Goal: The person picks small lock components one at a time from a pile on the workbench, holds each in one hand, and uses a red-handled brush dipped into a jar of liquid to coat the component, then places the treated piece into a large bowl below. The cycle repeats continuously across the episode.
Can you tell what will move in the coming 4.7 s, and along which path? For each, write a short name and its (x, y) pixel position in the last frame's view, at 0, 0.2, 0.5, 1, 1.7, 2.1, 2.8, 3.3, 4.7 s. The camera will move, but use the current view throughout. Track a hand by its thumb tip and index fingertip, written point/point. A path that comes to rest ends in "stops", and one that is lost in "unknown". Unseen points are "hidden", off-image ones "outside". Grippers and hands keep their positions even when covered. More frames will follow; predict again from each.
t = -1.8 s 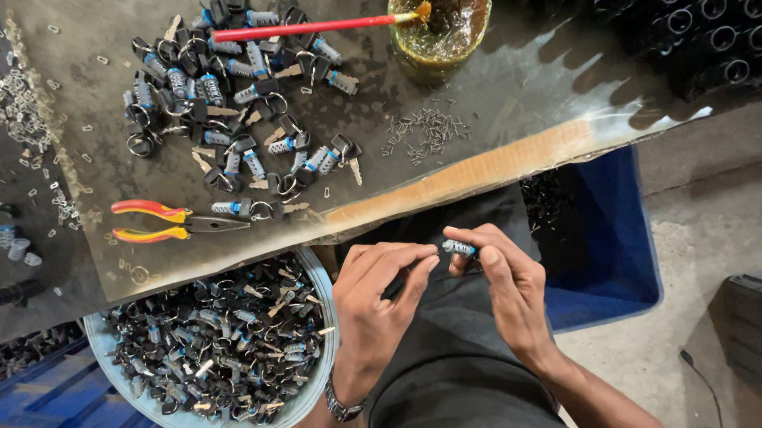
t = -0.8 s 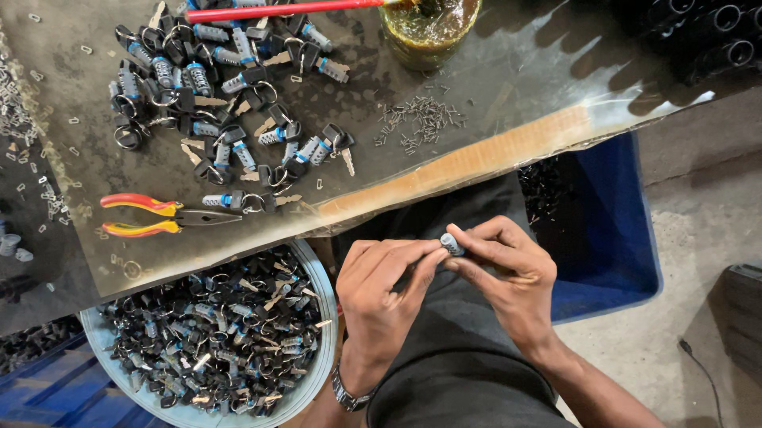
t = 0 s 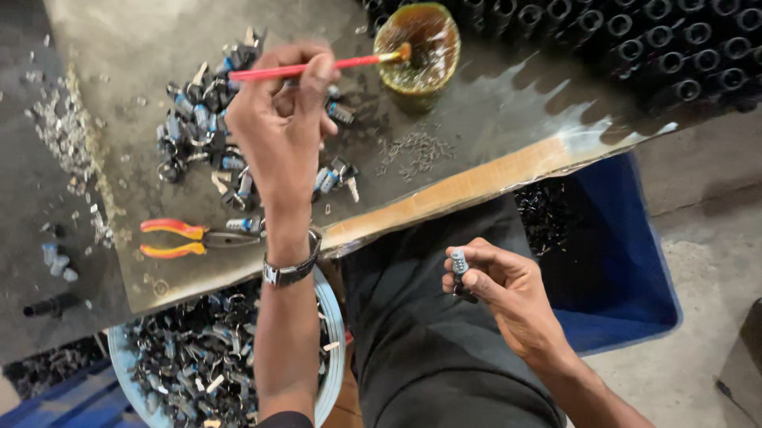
red-handled brush: (321, 65) (308, 80) (317, 115) (286, 120) (342, 170) (295, 156) (324, 170) (382, 161) (366, 271)
lock cylinder with keys: (460, 264) (463, 260) (459, 255) (459, 250) (462, 240) (480, 237) (465, 247) stops
left hand: (321, 61)/(303, 39) (311, 72)/(310, 61) (314, 107)/(316, 108) (266, 123)/(273, 116) (308, 182)/(316, 175) (260, 174)/(271, 170) (302, 187)/(307, 174) (364, 174)/(368, 161) (355, 279)/(356, 270)
right hand: (463, 279)/(452, 258) (466, 273)/(457, 255) (463, 268)/(453, 249) (465, 261)/(456, 244) (471, 250)/(457, 236) (487, 249)/(473, 233) (472, 259)/(461, 243) stops

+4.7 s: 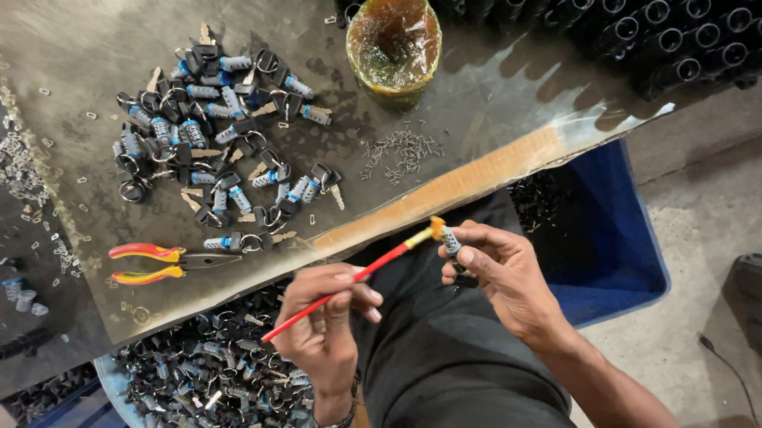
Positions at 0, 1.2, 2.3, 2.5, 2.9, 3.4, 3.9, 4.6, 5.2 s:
red-handled brush: (355, 279) (368, 278) (421, 254) (424, 272) (417, 268) (411, 277) (405, 274) (395, 283) (417, 283)
lock cylinder with keys: (451, 243) (457, 244) (544, 240) (525, 242) (518, 250) (515, 253) (515, 248) (505, 250) (513, 245)
left hand: (343, 288)/(344, 278) (360, 282)/(363, 274) (407, 259)/(400, 244) (409, 276)/(404, 265) (407, 269)/(400, 258) (395, 279)/(391, 270) (389, 277)/(386, 267) (388, 282)/(380, 271) (406, 286)/(399, 275)
right hand: (464, 254)/(452, 233) (469, 249)/(456, 233) (547, 253)/(553, 235) (528, 255)/(536, 236) (523, 264)/(532, 244) (518, 266)/(530, 246) (520, 262)/(530, 243) (504, 265)/(523, 248) (520, 258)/(523, 241)

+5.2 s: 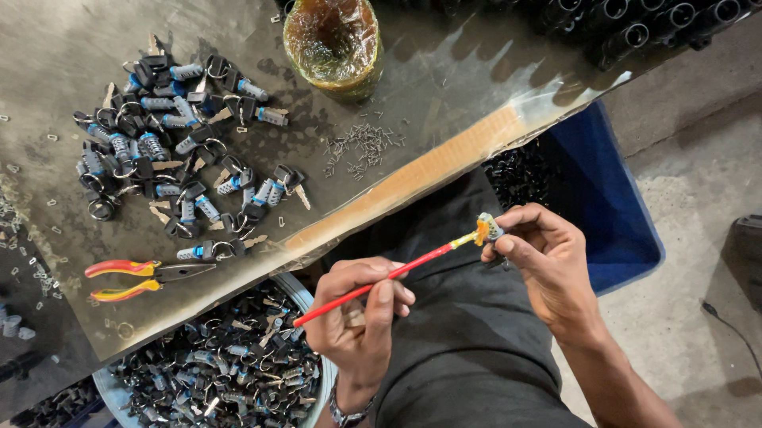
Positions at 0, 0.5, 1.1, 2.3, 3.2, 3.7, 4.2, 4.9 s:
red-handled brush: (391, 276) (298, 244) (258, 100) stops
lock cylinder with keys: (492, 229) (531, 199) hidden hidden hidden hidden hidden hidden
lock cylinder with keys: (276, 191) (276, 191) (276, 191) (414, 258) (420, 239) (419, 248) stops
left hand: (382, 279)/(373, 269) (279, 250)/(264, 242) (287, 212)/(257, 184) (376, 254)/(363, 223) (359, 246)/(349, 238) (397, 261)/(387, 249) (401, 258)/(391, 249) (267, 103)/(236, 76)
right hand: (499, 243)/(502, 225) (537, 215)/(545, 200) (477, 224)/(479, 208) (404, 268)/(396, 275) (425, 255)/(412, 236) (432, 260)/(420, 247) (428, 263)/(420, 244) (433, 260)/(421, 248)

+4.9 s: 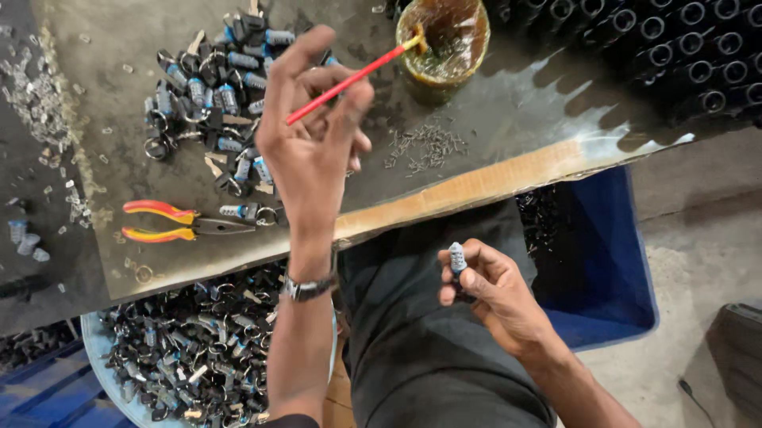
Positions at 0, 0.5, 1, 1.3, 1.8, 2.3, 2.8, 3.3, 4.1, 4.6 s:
red-handled brush: (355, 78) (352, 237) (361, 238) (359, 233) (342, 48) stops
lock cylinder with keys: (457, 260) (464, 245) (462, 252) (464, 248) (553, 223) hidden hidden hidden hidden hidden
lock cylinder with keys: (326, 175) (326, 175) (326, 175) (326, 175) (326, 175) (326, 175) (326, 175) (325, 176) (429, 265) (430, 259)
left hand: (360, 88)/(339, 56) (329, 235)/(332, 226) (339, 238)/(343, 231) (339, 231)/(344, 224) (368, 79)/(342, 62) (410, 205)/(398, 175) (403, 237)/(402, 221) (371, 278)/(373, 278) (399, 277)/(393, 266) (411, 271)/(407, 257)
right hand: (462, 275)/(449, 262) (474, 254)/(469, 246) (473, 259)/(471, 251) (475, 255)/(471, 248) (580, 234)/(594, 217) (485, 244)/(485, 231) (453, 254)/(454, 242) (342, 183)/(336, 163) (441, 267)/(420, 253) (438, 265)/(433, 256)

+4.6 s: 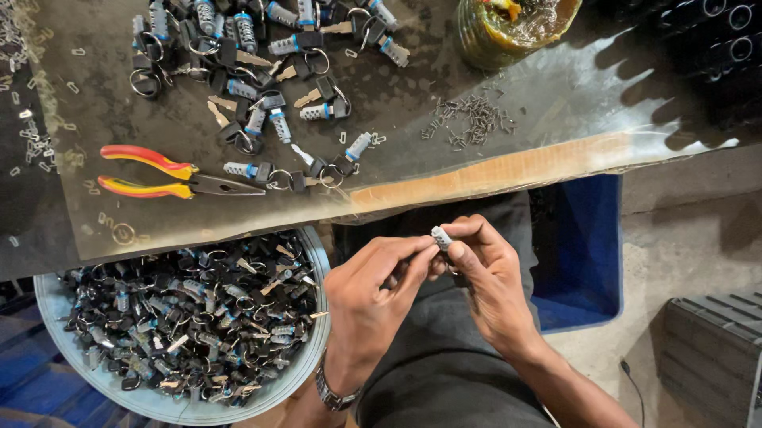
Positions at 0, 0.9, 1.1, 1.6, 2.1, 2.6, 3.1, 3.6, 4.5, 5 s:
red-handled brush: (502, 4) (502, 4) (502, 4) (354, 200) (372, 219) (386, 217) (381, 219) (383, 209) (380, 203) outside
lock cylinder with keys: (443, 240) (459, 247) (458, 240) (480, 222) (473, 233) (476, 238) (475, 232) (475, 233) (473, 228) (568, 216)
left hand: (430, 252)/(428, 237) (417, 183)/(403, 167) (435, 13)/outside (331, 196)/(333, 181) (346, 219)/(348, 212) (363, 214)/(366, 209) (353, 216)/(356, 212) (352, 202)/(356, 200) (348, 186)/(354, 193) outside
right hand: (450, 246)/(444, 236) (474, 250)/(452, 236) (469, 249)/(449, 230) (495, 235)/(482, 228) (486, 242)/(475, 237) (489, 241)/(480, 238) (488, 238)/(478, 234) (484, 242)/(477, 232) (478, 240)/(475, 225) (572, 227)/(593, 215)

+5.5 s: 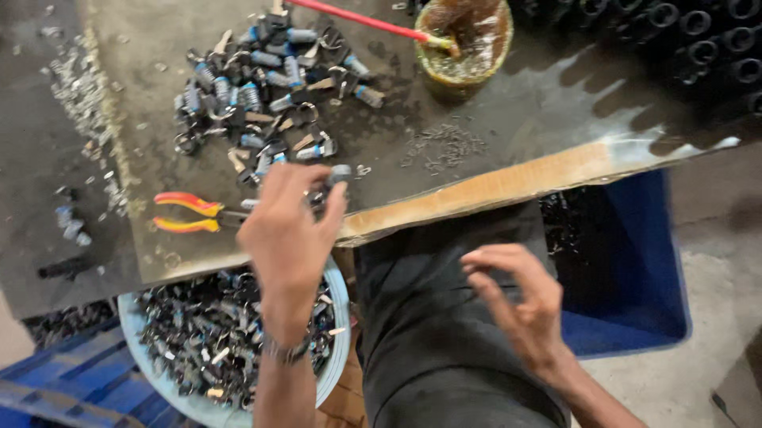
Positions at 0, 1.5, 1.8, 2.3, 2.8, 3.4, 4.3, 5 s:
red-handled brush: (367, 21) (367, 21) (367, 21) (367, 21) (329, 38) (378, 245) (406, 248) (362, 43)
lock cylinder with keys: (337, 175) (482, 274) (485, 275) (487, 276) (481, 266) (481, 257) (488, 255) (597, 222)
left hand: (342, 183)/(328, 168) (470, 279)/(465, 270) (471, 280)/(464, 273) (466, 250)/(450, 241) (327, 16)/(334, 13) (359, 242)/(366, 239) (390, 248)/(393, 243) (373, 71)/(344, 41)
right hand: (473, 274)/(475, 256) (477, 297)/(485, 276) (475, 296)/(485, 277) (482, 293)/(483, 274) (485, 278)/(479, 260) (491, 265)/(486, 255) (497, 267)/(497, 255) (605, 235)/(624, 221)

